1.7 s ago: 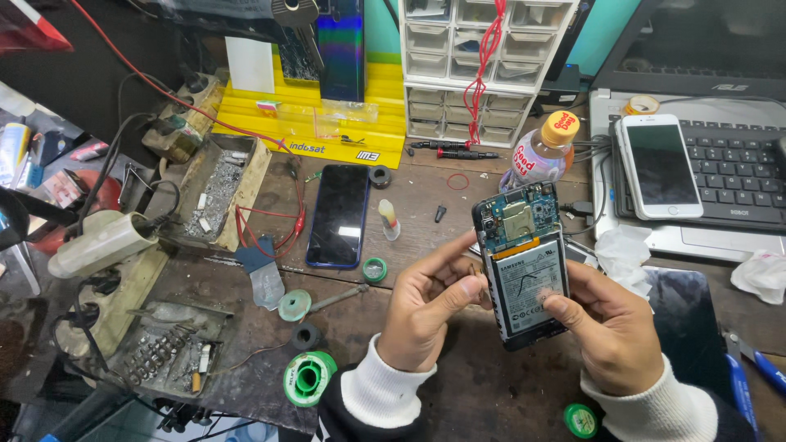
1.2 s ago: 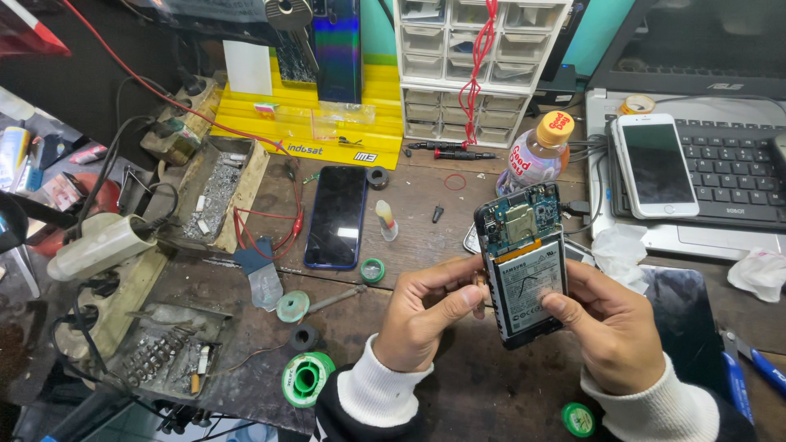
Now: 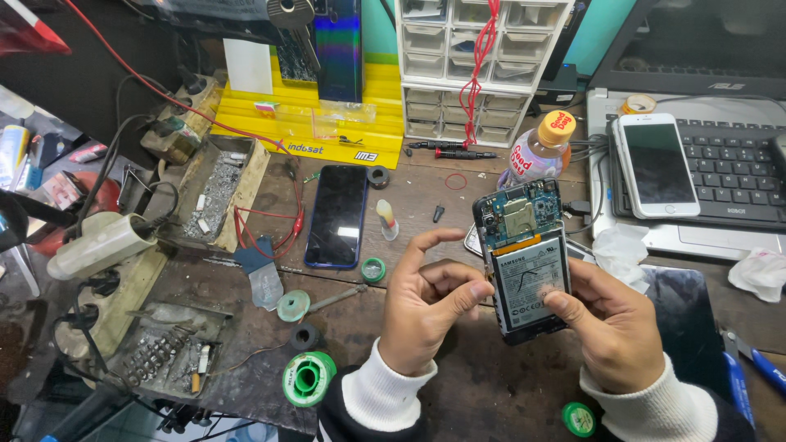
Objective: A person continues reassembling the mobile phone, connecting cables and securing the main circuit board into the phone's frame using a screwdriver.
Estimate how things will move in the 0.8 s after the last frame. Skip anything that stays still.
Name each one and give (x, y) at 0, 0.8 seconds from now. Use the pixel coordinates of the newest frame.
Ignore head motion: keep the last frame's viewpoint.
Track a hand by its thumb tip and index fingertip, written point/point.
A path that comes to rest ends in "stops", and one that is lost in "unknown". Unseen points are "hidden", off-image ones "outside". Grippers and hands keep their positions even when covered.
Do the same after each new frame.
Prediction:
left hand: (485, 287)/(462, 238) (480, 277)/(477, 269)

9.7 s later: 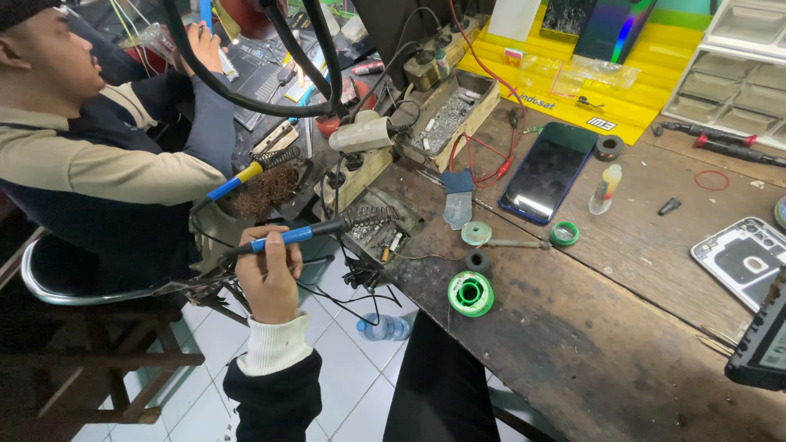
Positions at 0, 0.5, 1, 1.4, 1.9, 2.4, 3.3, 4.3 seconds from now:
left hand: (274, 232)/(286, 237) (286, 223)/(292, 230) (310, 246)/(308, 242) (467, 310)/(460, 291) outside (785, 320)/outside (782, 313)/outside (770, 279)/(752, 277)

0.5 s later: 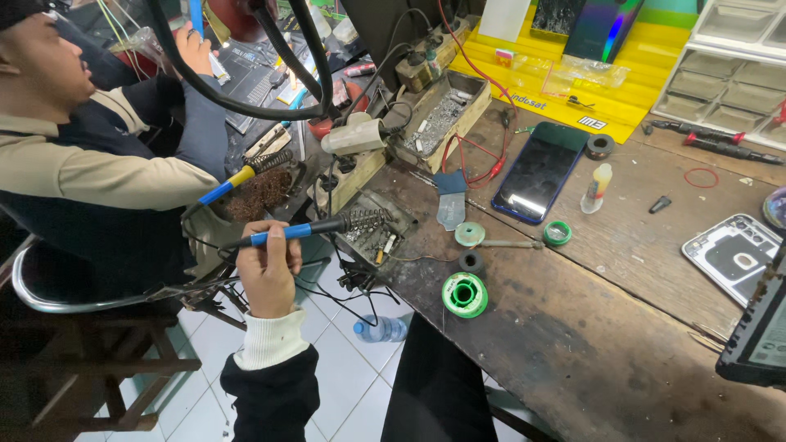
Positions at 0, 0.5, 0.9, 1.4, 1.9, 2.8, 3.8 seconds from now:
opened Samsung phone with exposed battery and circuit board: hidden outside (775, 286) outside outside outside outside
left hand: (278, 226)/(285, 233) (303, 249)/(301, 245) (459, 311)/(453, 292) (775, 227)/outside (773, 316)/outside (770, 309)/(778, 248) (757, 275)/(740, 274)

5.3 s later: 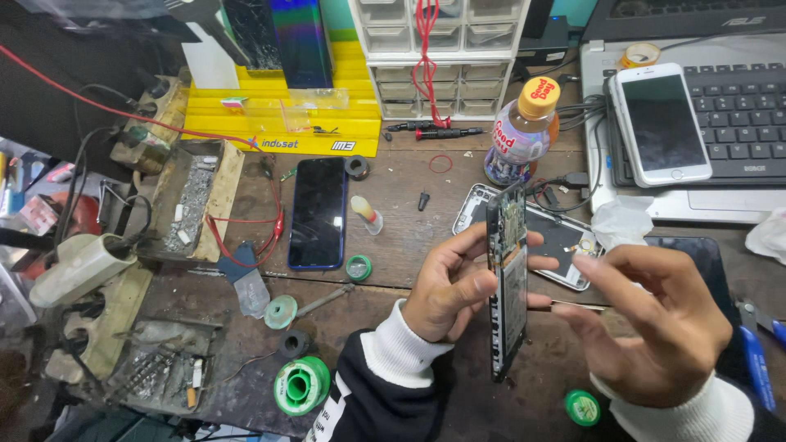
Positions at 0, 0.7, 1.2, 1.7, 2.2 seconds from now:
opened Samsung phone with exposed battery and circuit board: (507, 280) (542, 303) (539, 305) (533, 303) (533, 302)
left hand: (492, 280)/(521, 237) (538, 320)/(546, 244) (532, 315)/(541, 242) (529, 314)/(544, 248) (528, 317)/(541, 242)
right hand: (567, 299)/(591, 264) (547, 330)/(553, 302) (544, 327)/(548, 300) (561, 333)/(556, 302) (555, 327)/(543, 305)

